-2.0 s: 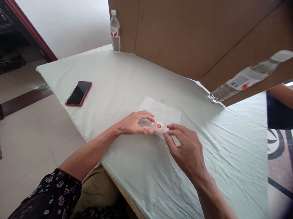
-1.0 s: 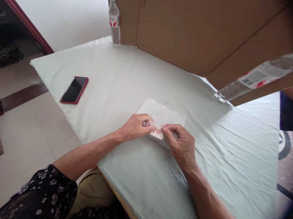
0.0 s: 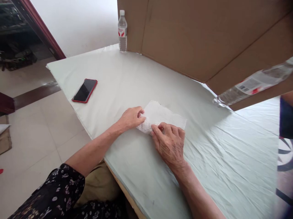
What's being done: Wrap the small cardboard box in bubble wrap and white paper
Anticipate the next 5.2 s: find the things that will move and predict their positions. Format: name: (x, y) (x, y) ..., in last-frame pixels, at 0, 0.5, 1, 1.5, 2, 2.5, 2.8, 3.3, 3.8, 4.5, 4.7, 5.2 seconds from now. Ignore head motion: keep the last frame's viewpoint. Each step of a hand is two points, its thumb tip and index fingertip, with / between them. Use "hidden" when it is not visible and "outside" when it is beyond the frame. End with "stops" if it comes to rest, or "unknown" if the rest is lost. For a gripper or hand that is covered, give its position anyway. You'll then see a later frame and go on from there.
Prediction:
small cardboard box with red logo: hidden hidden hidden hidden (161, 131) (164, 136) hidden hidden hidden hidden hidden hidden
bubble wrap sheet: (147, 126) (147, 127) (147, 127) (157, 129) (171, 134) (170, 139) (169, 137) (170, 137) (169, 136) (163, 129) (164, 128) (166, 130)
white paper sheet: (161, 119) (163, 119) (169, 120) (176, 123) (173, 130) (170, 130) (169, 127) (169, 127) (169, 126) (162, 120) stops
left hand: (144, 118)/(143, 116) (145, 123)/(140, 119) (149, 122)/(147, 119) (157, 124)/(158, 124) (158, 130)/(160, 129) (158, 132)/(160, 132) (159, 133)/(162, 132) (160, 134)/(161, 133) (161, 135)/(161, 133) (162, 135)/(166, 121) (163, 135)/(166, 120) (161, 135)/(166, 132)
right hand: (154, 130)/(152, 127) (154, 130)/(152, 128) (154, 130)/(152, 130) (160, 131)/(157, 133) (191, 143)/(189, 140) (176, 137)/(189, 133) (169, 135)/(186, 127) (171, 135)/(181, 130) (171, 132)/(185, 126) (163, 138)/(168, 123) (164, 139)/(166, 122) (167, 120)/(172, 119)

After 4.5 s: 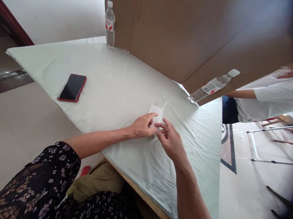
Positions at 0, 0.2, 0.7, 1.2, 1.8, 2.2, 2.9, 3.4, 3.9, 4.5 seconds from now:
white paper sheet: (157, 116) (158, 115) (157, 115) (158, 115) (161, 116) (162, 124) (156, 124) (158, 120) stops
left hand: (156, 129)/(158, 116) (157, 128)/(158, 115) (155, 128)/(158, 126) (154, 128)/(155, 127) (155, 128)/(155, 124) (156, 128)/(158, 119) (150, 128)/(156, 121) (154, 127)/(161, 116) (154, 129)/(162, 113) (155, 128)/(161, 113)
right hand: (158, 131)/(161, 118) (159, 132)/(159, 117) (159, 116)/(161, 114) (157, 114)/(157, 116) (161, 117)/(160, 115) (160, 127)/(159, 125) (159, 125)/(156, 122) (160, 128)/(163, 121) (157, 126)/(157, 121) (156, 129)/(164, 116)

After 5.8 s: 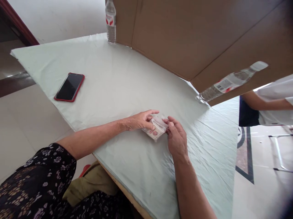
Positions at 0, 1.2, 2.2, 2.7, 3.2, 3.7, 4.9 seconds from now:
small cardboard box with red logo: (156, 131) (155, 129) (156, 126) (155, 126) (156, 128) (156, 127) (155, 122)
bubble wrap sheet: (157, 128) (155, 128) (156, 127) (155, 126) (156, 128) (156, 127) (155, 122)
left hand: (155, 130)/(159, 112) (156, 123)/(156, 110) (150, 130)/(160, 110) (149, 128)/(159, 111) (150, 125)/(164, 114) (148, 131)/(159, 112) (147, 126)/(161, 106)
right hand: (170, 122)/(167, 117) (162, 130)/(160, 126) (152, 132)/(163, 116) (150, 133)/(163, 117) (151, 132)/(161, 118) (152, 132)/(160, 119) (163, 113)/(161, 114)

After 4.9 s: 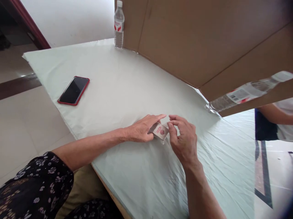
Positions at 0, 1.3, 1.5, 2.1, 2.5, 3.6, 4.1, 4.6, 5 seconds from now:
small cardboard box with red logo: (160, 132) (152, 131) (153, 131) (154, 131) (166, 135) (196, 148) (197, 151) stops
bubble wrap sheet: (161, 133) (157, 128) (161, 128) (158, 128) (160, 132) (151, 139) stops
white paper sheet: (161, 133) (160, 119) (160, 122) (159, 125) (158, 127) (154, 134) (154, 130) stops
left hand: (152, 136)/(168, 116) (157, 120)/(155, 117) (158, 128)/(151, 122) (137, 118)/(137, 118) (155, 127)/(163, 119) (147, 143)/(157, 121) (147, 145)/(156, 120) (143, 147)/(154, 121) (141, 138)/(153, 120)
right hand: (170, 124)/(167, 124) (169, 123)/(168, 127) (171, 123)/(170, 127) (177, 133)/(177, 137) (171, 123)/(168, 122) (194, 148)/(203, 140) (152, 148)/(162, 128) (153, 154)/(162, 130) (154, 155)/(162, 130)

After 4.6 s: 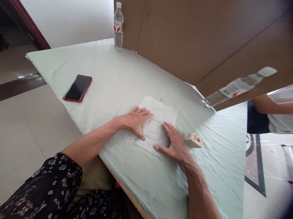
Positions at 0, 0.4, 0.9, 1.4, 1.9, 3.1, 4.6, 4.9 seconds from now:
small cardboard box with red logo: (193, 140) (193, 140) (193, 140) (193, 140) (159, 125) (154, 126) stops
bubble wrap sheet: (151, 132) (151, 132) (150, 132) (150, 133) (150, 133) (150, 133) (155, 124) (156, 123)
white paper sheet: (156, 123) (155, 123) (154, 125) (152, 125) (152, 125) (152, 125) (155, 114) (158, 114)
left hand: (144, 139)/(154, 116) (143, 131)/(153, 114) (143, 134)/(152, 114) (143, 126)/(152, 112) (144, 127)/(152, 113) (144, 124)/(153, 114) (156, 130)/(152, 123) (155, 123)/(151, 123)
right hand: (154, 145)/(161, 124) (155, 146)/(161, 124) (155, 144)/(161, 125) (189, 140)/(195, 131) (158, 129)/(162, 119) (153, 131)/(155, 119) (162, 126)/(161, 127) (159, 123)/(159, 126)

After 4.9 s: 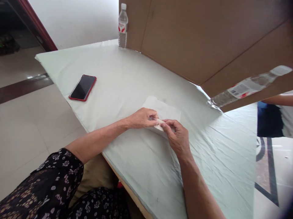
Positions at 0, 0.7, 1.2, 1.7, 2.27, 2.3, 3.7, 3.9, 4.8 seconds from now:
small cardboard box with red logo: (159, 126) (157, 129) hidden hidden hidden hidden hidden hidden (162, 132)
bubble wrap sheet: (159, 123) (159, 124) (157, 125) (150, 124) (146, 122) (146, 122) (154, 126) (157, 128) (169, 133)
white paper sheet: (162, 114) (162, 117) (163, 116) (163, 116) (160, 118) (160, 118) (169, 119) (169, 120) (170, 125)
left hand: (159, 124)/(155, 123) (157, 124)/(154, 124) (157, 123)/(159, 120) (149, 120)/(153, 116) (141, 116)/(136, 111) (141, 117)/(136, 111) (155, 124)/(155, 123) (154, 127)/(158, 126) (158, 131)/(160, 129)
right hand: (163, 123)/(163, 126) (164, 124)/(163, 126) (160, 127)/(158, 126) (155, 129)/(153, 124) (156, 128)/(152, 125) (156, 128)/(152, 125) (155, 131)/(156, 132) (160, 133)/(159, 135) (175, 135)/(180, 131)

